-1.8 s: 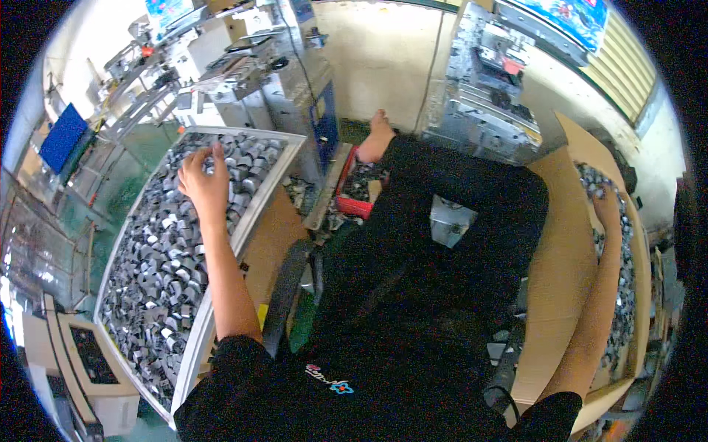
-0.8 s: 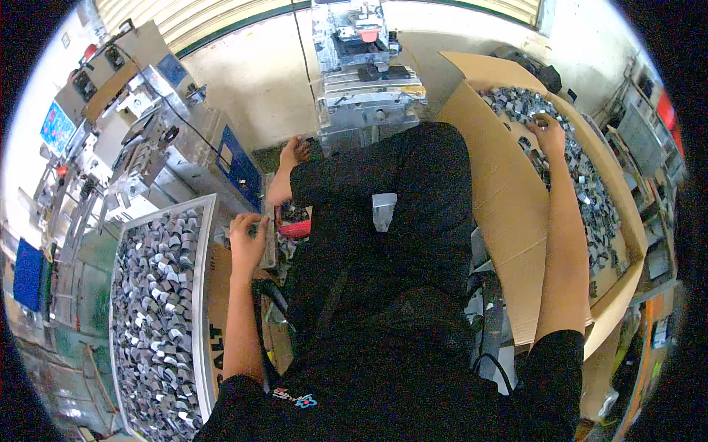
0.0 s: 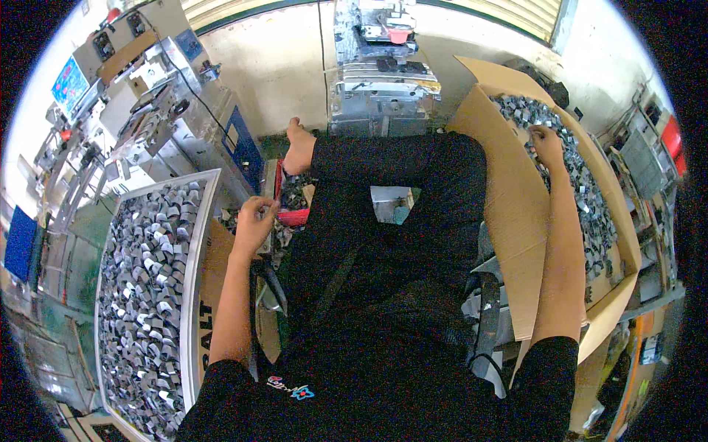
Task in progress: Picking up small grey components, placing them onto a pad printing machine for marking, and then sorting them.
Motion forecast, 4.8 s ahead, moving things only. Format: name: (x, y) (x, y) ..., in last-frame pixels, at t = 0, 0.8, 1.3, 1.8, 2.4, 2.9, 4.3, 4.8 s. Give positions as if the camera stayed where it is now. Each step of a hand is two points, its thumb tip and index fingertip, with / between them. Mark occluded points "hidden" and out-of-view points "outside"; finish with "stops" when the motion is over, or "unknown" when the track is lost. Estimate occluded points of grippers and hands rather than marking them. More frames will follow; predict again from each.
small grey curved component: hidden hidden hidden hidden (264, 140) (117, 211) (111, 273) hidden
small grey curved component: (534, 134) (530, 131) (520, 128) (504, 102) (406, 60) hidden hidden hidden
left hand: (277, 204)/(273, 203) (302, 192)/(304, 186) (389, 78)/(387, 66) (404, 63)/(386, 54) (264, 149)/(260, 131) (122, 220)/(113, 214) (119, 262)/(113, 259) (185, 202)/(185, 190)
right hand: (533, 131)/(532, 127) (523, 133)/(528, 124) (518, 129)/(520, 123) (503, 111)/(501, 98) (406, 60)/(405, 57) (404, 61)/(408, 54) (415, 93)/(417, 74) (426, 95)/(426, 80)

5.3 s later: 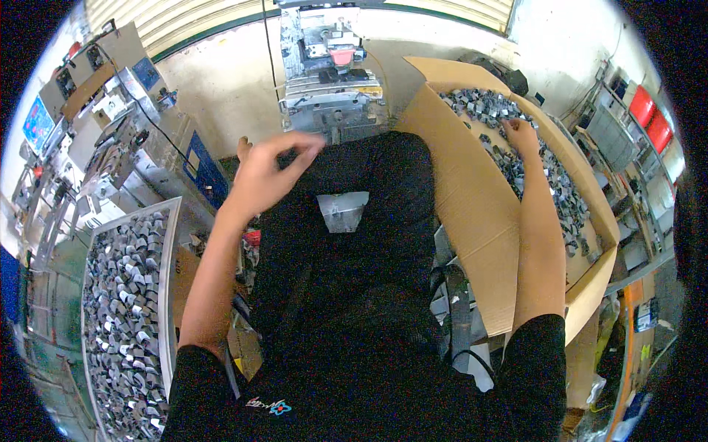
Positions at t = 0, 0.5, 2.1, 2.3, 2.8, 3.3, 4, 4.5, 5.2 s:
small grey curved component: (342, 71) hidden (326, 62) (329, 62) (273, 120) (83, 261) (106, 275) hidden hidden
small grey curved component: (508, 126) (489, 121) (351, 69) (352, 68) hidden hidden hidden hidden hidden
left hand: (307, 153)/(313, 143) (342, 79)/(323, 72) (333, 58)/(322, 65) (333, 58)/(322, 65) (286, 132)/(281, 118) (83, 268)/(79, 260) (112, 275)/(103, 271) (110, 248)/(107, 243) (315, 90)/(306, 75)
right hand: (497, 121)/(505, 123) (483, 120)/(489, 123) (349, 68)/(349, 65) (348, 66)/(352, 64) (362, 99)/(365, 78) (359, 102)/(362, 80) (370, 105)/(367, 81) (478, 113)/(479, 104) (488, 137)/(488, 140)

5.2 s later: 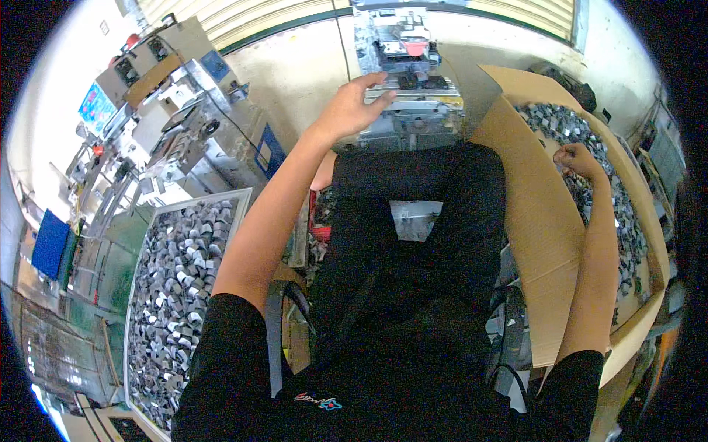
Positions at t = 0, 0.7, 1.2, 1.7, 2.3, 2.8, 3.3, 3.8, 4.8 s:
small grey curved component: (560, 157) (562, 152) (559, 152) (564, 152) (563, 148) (563, 151) (561, 151) (561, 116) (431, 69)
left hand: (395, 96)/(385, 79) (433, 84)/(410, 65) (420, 75)/(404, 63) (419, 78)/(410, 71) (418, 78)/(404, 71) (415, 78)/(402, 71) (419, 78)/(405, 70) (410, 65)/(395, 65) (410, 65)/(406, 72)
right hand: (559, 157)/(558, 159) (558, 151)/(562, 152) (555, 152)/(559, 152) (558, 153)/(565, 153) (559, 149)/(566, 150) (559, 152)/(565, 150) (559, 152)/(564, 150) (554, 110)/(561, 111) (425, 67)/(430, 71)

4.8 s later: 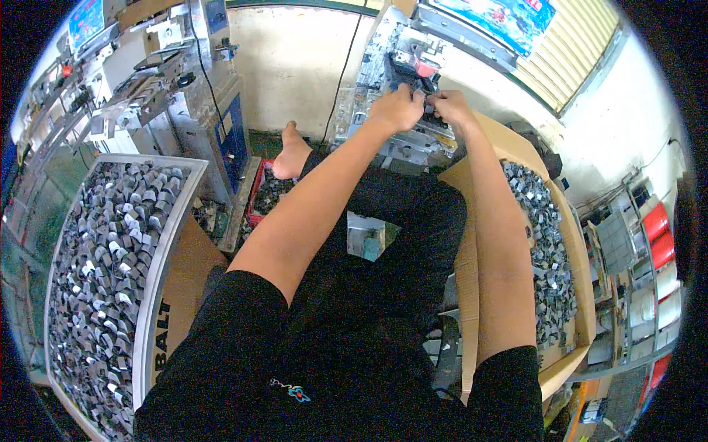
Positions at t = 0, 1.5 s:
small grey curved component: (418, 93) (364, 98)
left hand: (416, 92)/(406, 95) (389, 108)/(379, 95)
right hand: (427, 97)/(428, 102) (440, 116)/(443, 113)

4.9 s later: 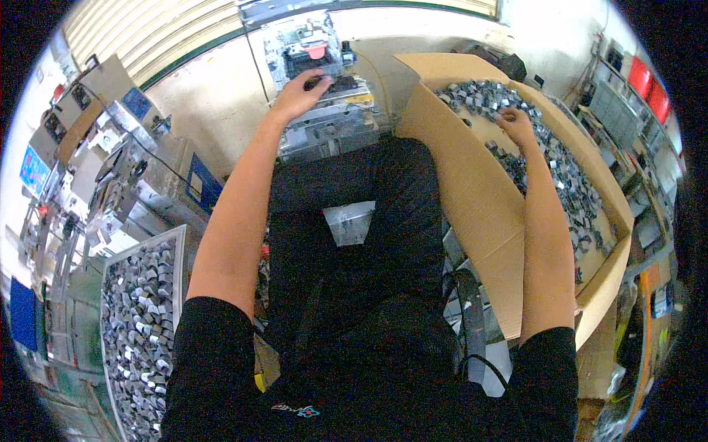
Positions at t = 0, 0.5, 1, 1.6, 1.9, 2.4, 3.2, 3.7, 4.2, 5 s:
small grey curved component: hidden hidden hidden hidden hidden hidden hidden (314, 72) (312, 77) (77, 298)
small grey curved component: (503, 116) (496, 113) (494, 111) (495, 129) (492, 126) (494, 121) (454, 78) (334, 76) hidden hidden
left hand: (333, 81)/(324, 74) (330, 82)/(321, 76) (334, 89)/(311, 79) (339, 89)/(318, 78) (338, 90)/(317, 82) (336, 91)/(314, 84) (333, 83)/(319, 76) (322, 68)/(311, 75) (316, 79)/(309, 76) (65, 306)/(80, 291)
right hand: (496, 117)/(500, 114) (491, 124)/(488, 113) (490, 119)/(492, 113) (490, 131)/(489, 124) (490, 129)/(491, 124) (491, 127)/(495, 123) (454, 83)/(453, 77) (342, 79)/(338, 75) (332, 95)/(336, 78) (343, 112)/(343, 91)

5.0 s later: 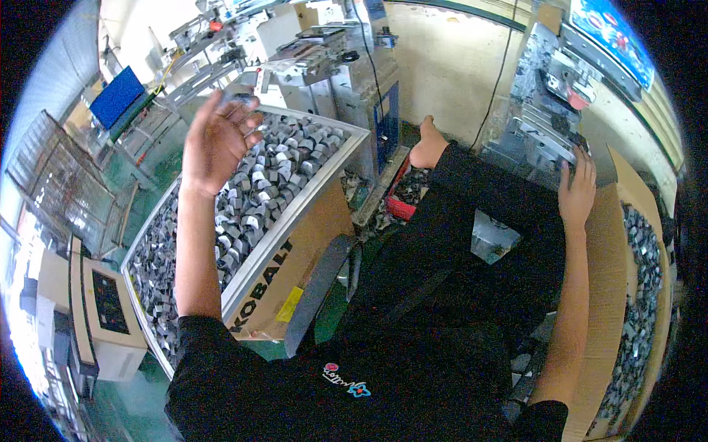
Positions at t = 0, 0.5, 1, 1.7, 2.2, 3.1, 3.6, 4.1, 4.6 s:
small grey curved component: (240, 99) (205, 143) (232, 168) hidden hidden hidden hidden hidden hidden
left hand: (218, 96)/(249, 97) (205, 145)/(204, 138) (241, 166)/(229, 162) (251, 113)/(255, 110) (543, 421)/(573, 407) (564, 126)/(563, 113) (574, 133)/(563, 111) (573, 130)/(564, 113) (571, 137)/(558, 115)
right hand: (569, 161)/(578, 146) (568, 160)/(579, 146) (569, 162)/(580, 146) (630, 193)/(631, 197) (627, 267)/(632, 282) (650, 247)/(647, 253) (649, 251)/(651, 252) (650, 253)/(651, 254) (646, 257)/(650, 259)

